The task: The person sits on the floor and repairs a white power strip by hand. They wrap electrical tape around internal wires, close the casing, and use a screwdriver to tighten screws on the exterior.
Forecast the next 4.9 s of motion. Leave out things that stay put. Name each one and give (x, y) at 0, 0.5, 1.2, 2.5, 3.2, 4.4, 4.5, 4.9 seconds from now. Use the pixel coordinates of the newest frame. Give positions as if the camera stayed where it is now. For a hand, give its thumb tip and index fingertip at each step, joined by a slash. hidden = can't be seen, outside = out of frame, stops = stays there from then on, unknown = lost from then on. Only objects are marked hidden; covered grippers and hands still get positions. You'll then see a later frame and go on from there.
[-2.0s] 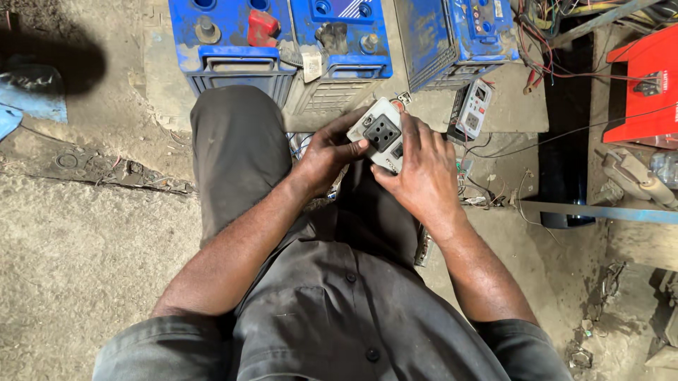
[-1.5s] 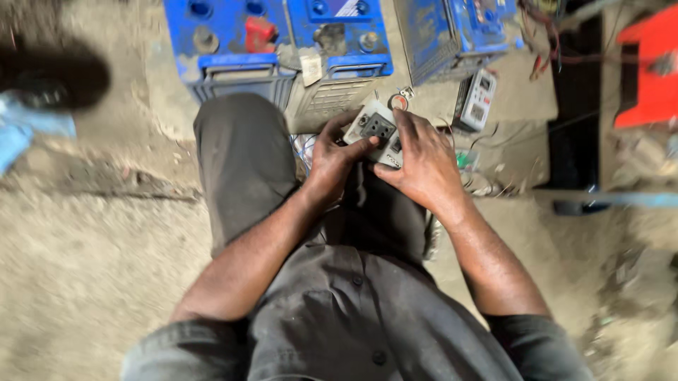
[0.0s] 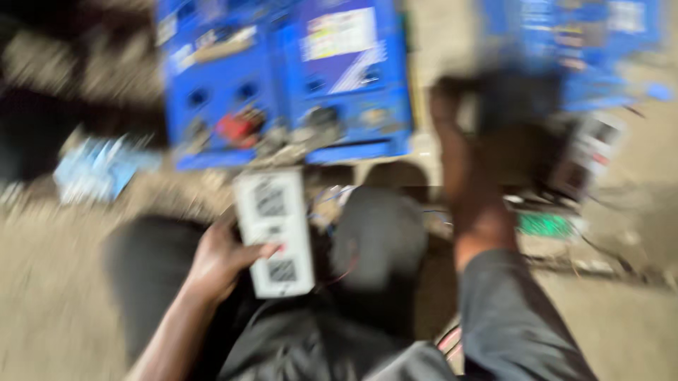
white power strip: (274, 232) (312, 225) (317, 194) (307, 232) (319, 225) (325, 202) (328, 201) (343, 192)
left hand: (274, 250)/(268, 210) (309, 243)/(300, 191) (318, 216)/(301, 177) (317, 248)/(317, 232) (332, 243)/(328, 225) (329, 212)/(324, 205) (331, 212)/(327, 203) (346, 205)/(341, 191)
right hand: (421, 79)/(429, 83) (444, 81)/(449, 82) (436, 231)/(440, 230) (387, 259)/(380, 252) (389, 258)/(392, 256) (446, 142)/(444, 132) (426, 133)/(427, 126) (434, 88)/(439, 82)

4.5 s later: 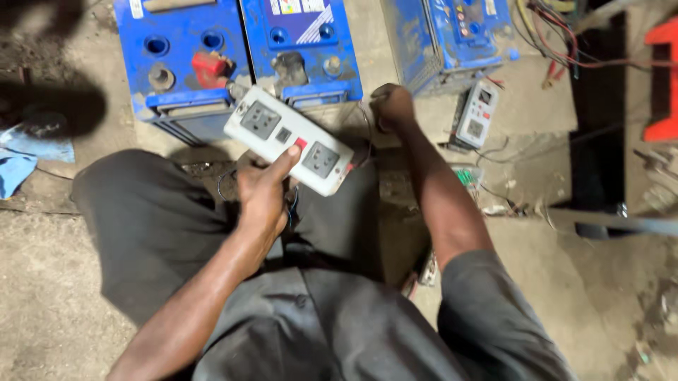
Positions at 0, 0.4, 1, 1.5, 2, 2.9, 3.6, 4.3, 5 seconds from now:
white power strip: (289, 141) (305, 129) (316, 129) (328, 125) (332, 121) (330, 121) (329, 121) stops
green-handled screwdriver with yellow shaft: hidden hidden (531, 58) (532, 139) (529, 137) (521, 133) (521, 141) (504, 179) (516, 157)
left hand: (295, 149)/(287, 145) (309, 139)/(301, 131) (329, 135)/(319, 125) (340, 137)/(318, 126) (345, 130)/(315, 119) (343, 133)/(308, 121) (341, 132)/(308, 118) (340, 132)/(305, 122) (337, 131)/(312, 117)
right hand: (366, 94)/(367, 87) (367, 61)/(370, 56) (481, 97)/(480, 92) (440, 151)/(460, 142) (433, 148)/(451, 138) (408, 152)/(428, 146) (412, 150)/(445, 131) (412, 176)/(426, 141) (409, 155)/(422, 151)

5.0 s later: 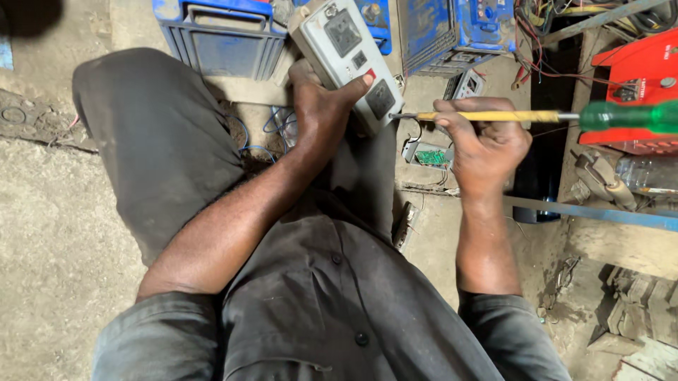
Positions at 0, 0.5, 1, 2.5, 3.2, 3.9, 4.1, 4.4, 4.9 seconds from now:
white power strip: (352, 66) (351, 63) (356, 64) (348, 62) (348, 62) (345, 63) (344, 63) (341, 61) (337, 64)
green-handled screwdriver with yellow shaft: (551, 116) (549, 112) (454, 33) (527, 136) (544, 123) (538, 121) (519, 127) (535, 127) (521, 128)
left hand: (367, 78)/(337, 60) (363, 76)/(324, 60) (371, 80)/(330, 58) (360, 78)/(329, 60) (361, 76)/(339, 64) (357, 79)/(326, 63) (356, 78)/(322, 60) (355, 79)/(328, 61) (349, 80)/(318, 61)
right hand: (445, 109)/(461, 105) (455, 110)/(474, 100) (439, 96)/(482, 39) (429, 117)/(458, 115) (452, 118)/(479, 88) (453, 115)/(474, 95) (437, 110)/(456, 107) (439, 108)/(468, 104) (431, 115)/(457, 115)

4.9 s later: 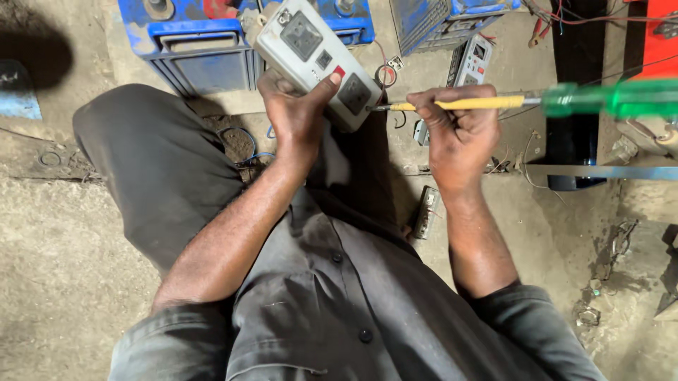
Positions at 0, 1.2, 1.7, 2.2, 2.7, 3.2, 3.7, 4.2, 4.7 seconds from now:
white power strip: (321, 65) (314, 78) (324, 83) (328, 101) (333, 122) (333, 137) (335, 127) (339, 123) (339, 123)
green-handled screwdriver with yellow shaft: (521, 102) (379, 48) (363, 63) (442, 61) (399, 65) (380, 76) (380, 75) (405, 50) outside
left hand: (334, 78)/(303, 65) (303, 91)/(284, 77) (319, 105)/(294, 81) (310, 117)/(333, 69) (332, 121)/(340, 112) (331, 145)/(338, 110) (335, 128)/(337, 99) (401, 76)/(389, 36) outside
right hand: (422, 102)/(448, 98) (387, 75)/(383, 60) (371, 70)/(370, 67) (434, 97)/(435, 97) (396, 124)/(397, 121) (386, 131)/(385, 128) (384, 130)/(384, 125) (401, 121)/(402, 115) (417, 120)/(418, 111)

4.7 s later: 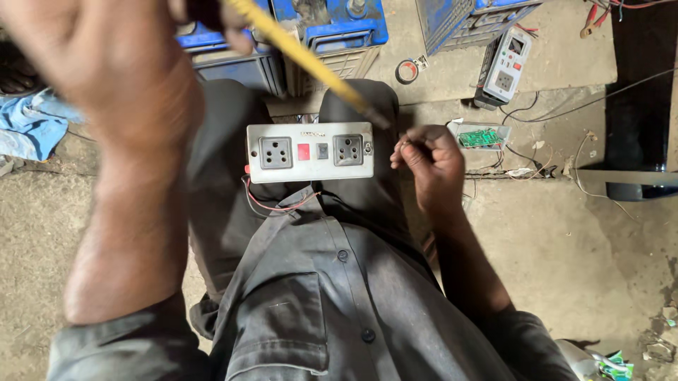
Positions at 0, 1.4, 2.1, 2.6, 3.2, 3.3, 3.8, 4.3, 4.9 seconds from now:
white power strip: (310, 151) (308, 149) (360, 172) (325, 167) (245, 155) (224, 152) stops
green-handled screwdriver with yellow shaft: (281, 40) (308, 86) (367, 83) (458, 89) (498, 79) (482, 76) (511, 86) (539, 96) (534, 87)
left hand: outside/(208, 3) (345, 109)/(314, 77) (386, 126)/(365, 37) (420, 147)/(457, 6) (460, 147)/outside (496, 142)/(572, 4) (528, 62)/(568, 11) (520, 119)/(572, 61) (552, 115)/(596, 47)
right hand: (408, 142)/(409, 132) (367, 153)/(370, 143) (371, 159)/(374, 150) (379, 151)/(379, 152) (387, 146)/(412, 98) (384, 142)/(414, 91) (402, 116)/(411, 113) (389, 142)/(397, 120) (400, 138)/(398, 112)

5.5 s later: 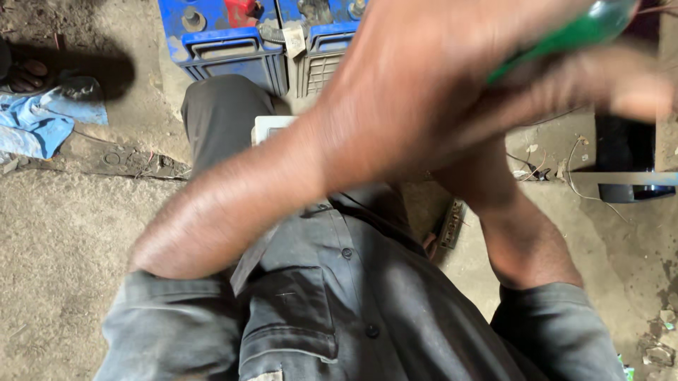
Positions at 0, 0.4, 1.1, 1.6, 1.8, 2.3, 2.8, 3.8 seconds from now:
white power strip: (273, 129) (318, 143) (277, 134) (295, 135) (302, 135) (318, 135) (311, 136) (323, 138)
green-handled screwdriver with yellow shaft: (535, 51) hidden hidden (571, 46) (497, 64) (510, 40) (478, 70) (481, 64)
left hand: (594, 114)/(612, 43) (661, 87)/(657, 36) (672, 107)/(617, 48) unknown
right hand: (407, 117)/(416, 78) (361, 166)/(357, 134) (357, 164)/(360, 120) (344, 173)/(343, 122) (345, 164)/(348, 110) (343, 180)/(341, 121) (343, 180)/(345, 113) (450, 125)/(447, 124)

